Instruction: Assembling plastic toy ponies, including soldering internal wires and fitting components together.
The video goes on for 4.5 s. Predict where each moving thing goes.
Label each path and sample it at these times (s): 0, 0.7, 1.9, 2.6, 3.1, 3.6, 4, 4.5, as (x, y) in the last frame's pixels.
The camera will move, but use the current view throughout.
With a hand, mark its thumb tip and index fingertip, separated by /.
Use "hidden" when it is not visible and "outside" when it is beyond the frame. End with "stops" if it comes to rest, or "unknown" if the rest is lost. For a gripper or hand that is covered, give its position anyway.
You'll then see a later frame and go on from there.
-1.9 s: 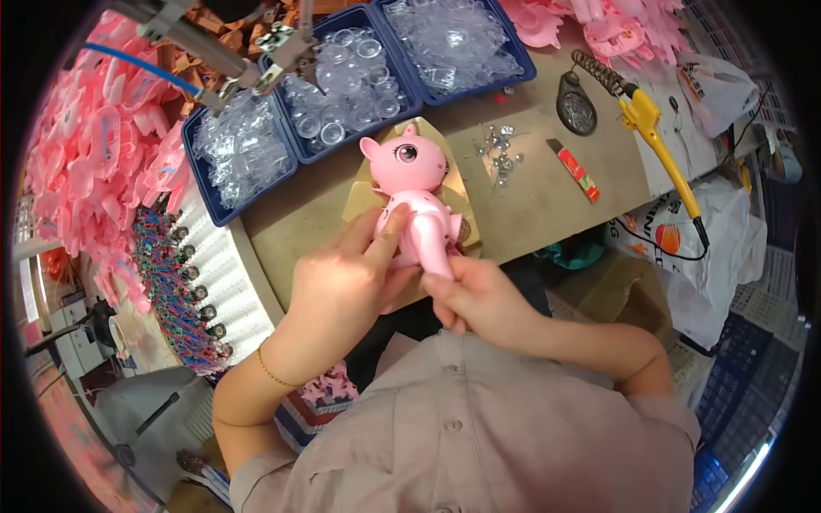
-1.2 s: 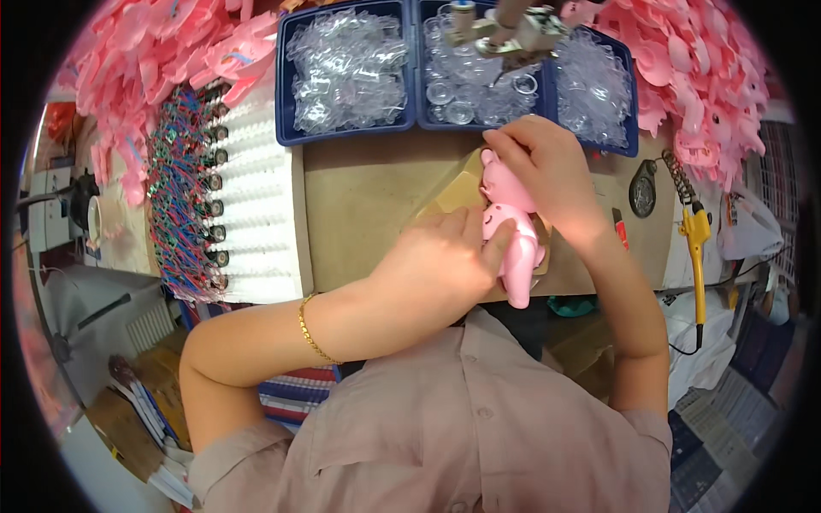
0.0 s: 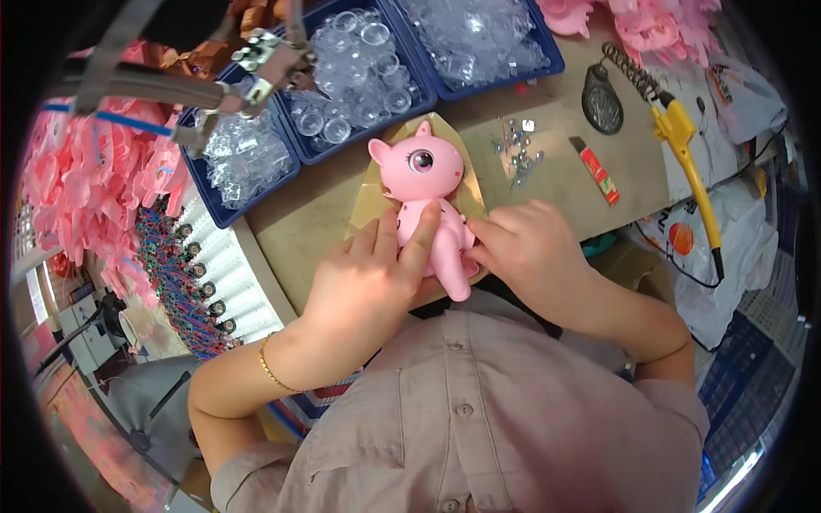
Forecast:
assembled pink toy pony: (427, 212) (419, 209) (424, 205) (433, 207) (428, 200) (434, 207) (433, 219) (439, 227)
hanging black power screwdriver: (180, 32) (180, 32) (180, 32) outside outside outside hidden (593, 58)
left hand: (434, 280)/(428, 205) (424, 261)/(430, 210) (423, 264)/(428, 209) (444, 250)/(434, 194) (445, 239)/(427, 181) (456, 232)/(428, 181) (418, 235)/(420, 172) (414, 232)/(412, 169)
right hand: (476, 256)/(471, 228) (388, 135)/(403, 129) (404, 59)/(402, 83) unknown

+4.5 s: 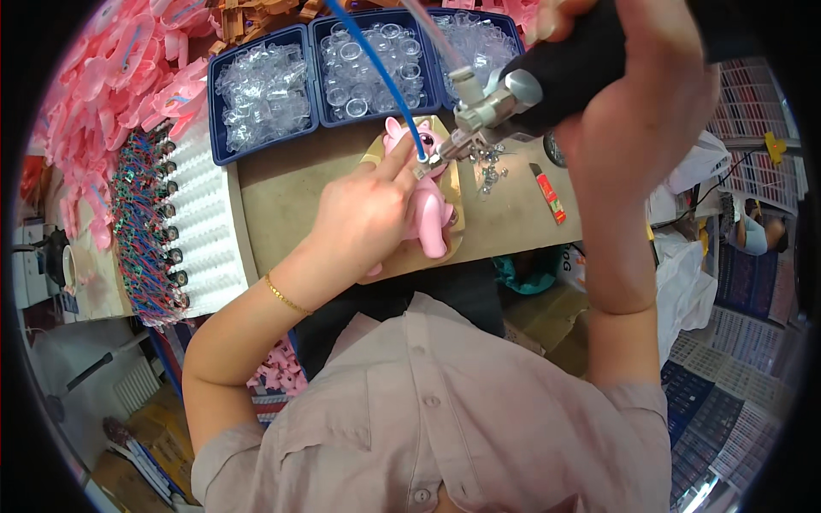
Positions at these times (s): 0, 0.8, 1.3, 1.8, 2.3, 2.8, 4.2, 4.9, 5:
assembled pink toy pony: (423, 203) (423, 201) (395, 205) (395, 205) (395, 205) (401, 205) (409, 196) (404, 180) (398, 183)
hanging black power screwdriver: (564, 74) (607, 163) (666, 32) (467, 39) outside (352, 73) outside outside outside
left hand: (398, 208)/(412, 151) (402, 196)/(416, 154) (336, 99)/(340, 86) (288, 61)/(280, 56) (275, 141)/(292, 127) (368, 288)/(372, 274) (379, 237)/(384, 204) (392, 237)/(364, 186) (382, 234)/(354, 178)

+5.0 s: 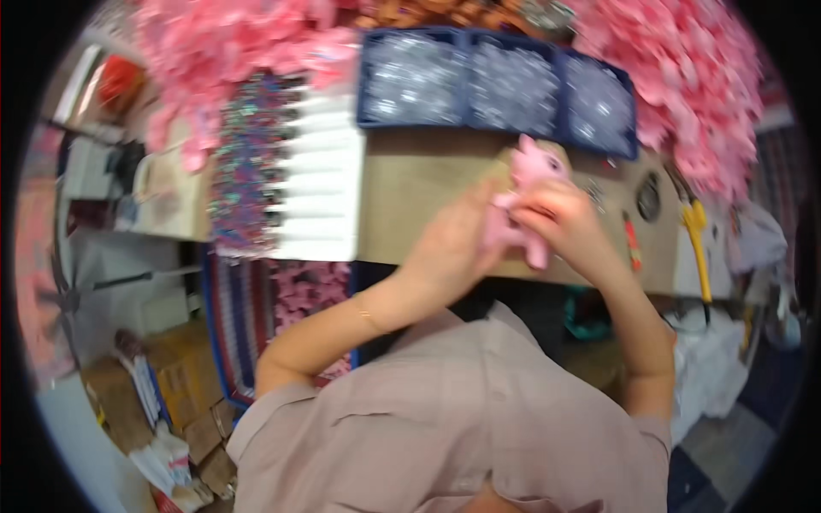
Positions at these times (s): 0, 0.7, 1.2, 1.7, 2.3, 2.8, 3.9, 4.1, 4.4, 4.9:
assembled pink toy pony: (523, 203) (530, 199) (538, 212) (501, 234) (470, 225) (469, 202) (495, 262) (487, 245) (482, 242) (305, 326)
small clear plastic insert: hidden hidden hidden (596, 90) (554, 234) (495, 238) hidden hidden hidden hidden
left hand: (501, 242)/(494, 186) (492, 259)/(505, 222) (511, 242)/(526, 187) (453, 238)/(492, 228) (457, 251)/(470, 226) (478, 254)/(474, 211) (473, 277)/(466, 243) (479, 280)/(473, 240) (396, 210)/(495, 250) (285, 325)/(300, 308)
right hand: (524, 215)/(521, 208) (522, 251)/(518, 235) (593, 116)/(591, 104) (597, 95)/(598, 88) (562, 251)/(557, 233) (494, 251)/(514, 244) (624, 210)/(556, 207) (583, 163)/(539, 163) (514, 282)/(525, 127) (489, 292)/(465, 223)

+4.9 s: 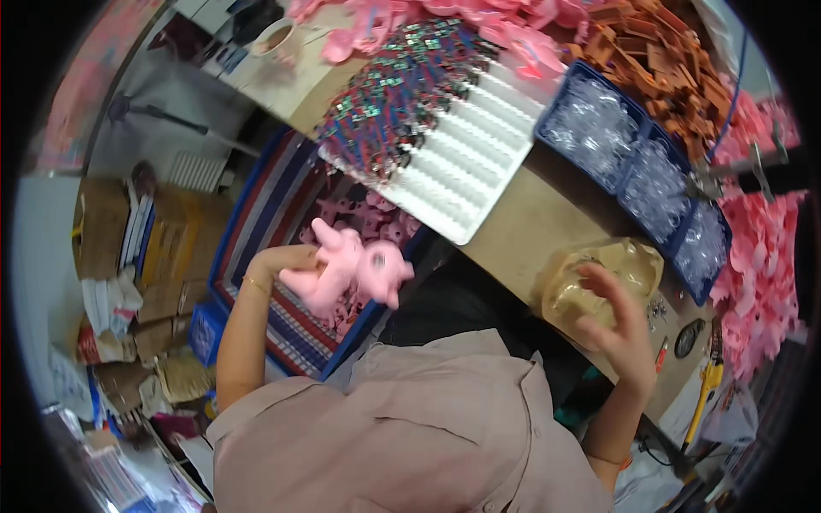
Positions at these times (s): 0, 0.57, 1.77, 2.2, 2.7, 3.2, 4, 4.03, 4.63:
pink pony half shell: hidden hidden hidden (610, 285) (649, 277) (623, 295) (617, 278) stops
orange plastic gearbox: hidden hidden (633, 71) (616, 111) (612, 299) (582, 279) (630, 295) (630, 295) (637, 307)
left hand: (329, 254)/(351, 246) (382, 320)/(383, 312) (639, 82)/(637, 70) (627, 120)/(618, 92) (630, 273)/(630, 287) (574, 274)/(576, 277) (625, 277)/(622, 289) (626, 278)/(622, 289) (635, 292)/(628, 296)
right hand: (571, 340)/(582, 272) (682, 289)/(675, 300) (781, 259)/(794, 256) (575, 324)/(588, 309) (645, 313)/(660, 257) (588, 326)/(631, 281) (638, 322)/(657, 281) (640, 322)/(658, 282) (646, 340)/(664, 293)

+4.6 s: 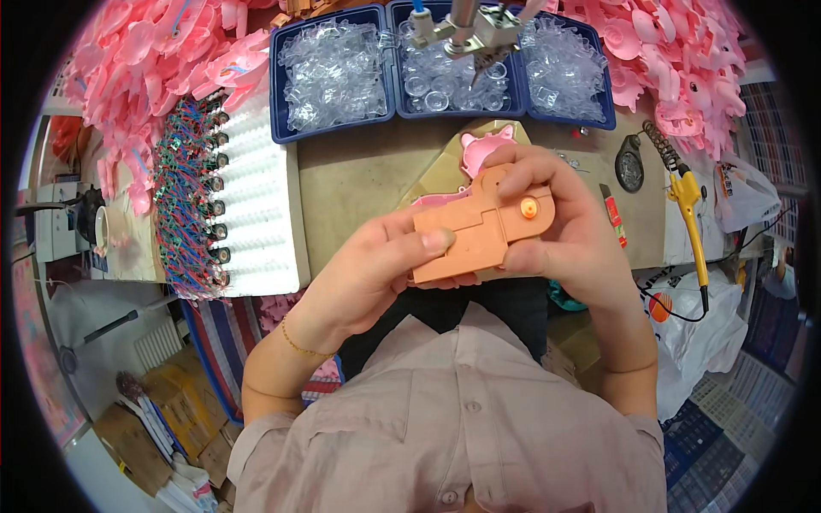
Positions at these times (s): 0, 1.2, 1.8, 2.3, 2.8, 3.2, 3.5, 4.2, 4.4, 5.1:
orange plastic gearbox: (480, 228) (444, 225) (470, 263) (438, 224) stops
colored wire harness with circuit board and speaker: hidden hidden hidden hidden (175, 142) (162, 147) (319, 183) (402, 204) (409, 200) (402, 202)
left hand: (446, 227)/(473, 214) (429, 241)/(439, 220) (441, 288)/(457, 237) (350, 266)/(342, 266) (185, 156)/(174, 160) (145, 163)/(148, 142) (267, 215)/(268, 188) (396, 234)/(400, 215) (391, 230)/(397, 220) (382, 223)/(388, 203)
right hand: (505, 272)/(500, 186) (494, 251)/(497, 229) (521, 271)/(518, 218) (570, 191)/(559, 170) (560, 202)/(548, 192) (526, 219)/(512, 208) (394, 237)/(399, 128) (448, 224)/(443, 207) (411, 209)/(414, 208) (420, 204)/(425, 195)

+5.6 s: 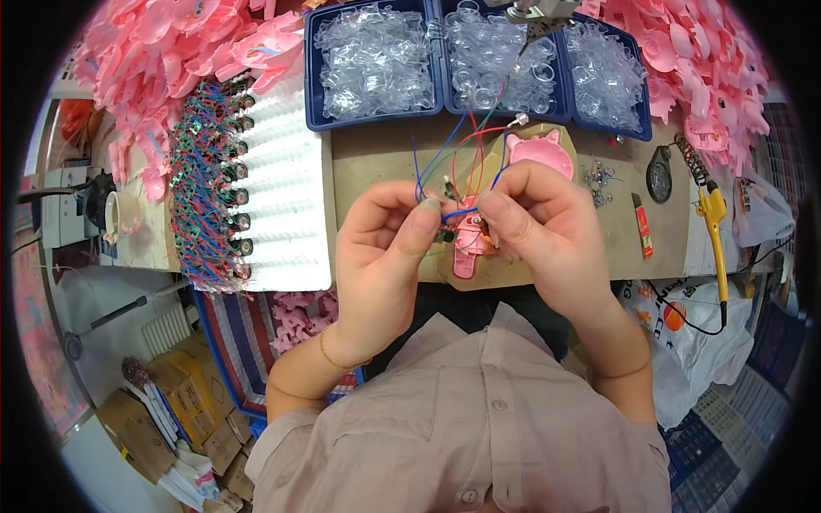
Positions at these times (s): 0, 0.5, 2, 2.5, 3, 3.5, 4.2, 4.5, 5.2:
colored wire harness with circuit board and speaker: (455, 205) (472, 205) (467, 207) (409, 229) (436, 222) (400, 247) (467, 206) (453, 217) (450, 222)
yellow soldering iron: (712, 212) (712, 212) (712, 212) (712, 212) (712, 212) (712, 212) (721, 208) (731, 264) (680, 259)
left hand: (422, 210)/(424, 186) (454, 222)/(451, 192) (457, 234)/(467, 214) (382, 225)/(397, 207) (429, 226)/(424, 217) (394, 273)/(383, 286) (473, 225)/(471, 211) (474, 252)/(476, 242) (476, 255)/(477, 247)
right hand: (484, 203)/(487, 214) (477, 220)/(484, 215) (479, 210)/(466, 196) (482, 276)/(498, 197) (492, 225)/(477, 210) (413, 247)/(409, 216) (720, 218)/(733, 199) (732, 275)/(742, 255) (682, 293)/(704, 255)

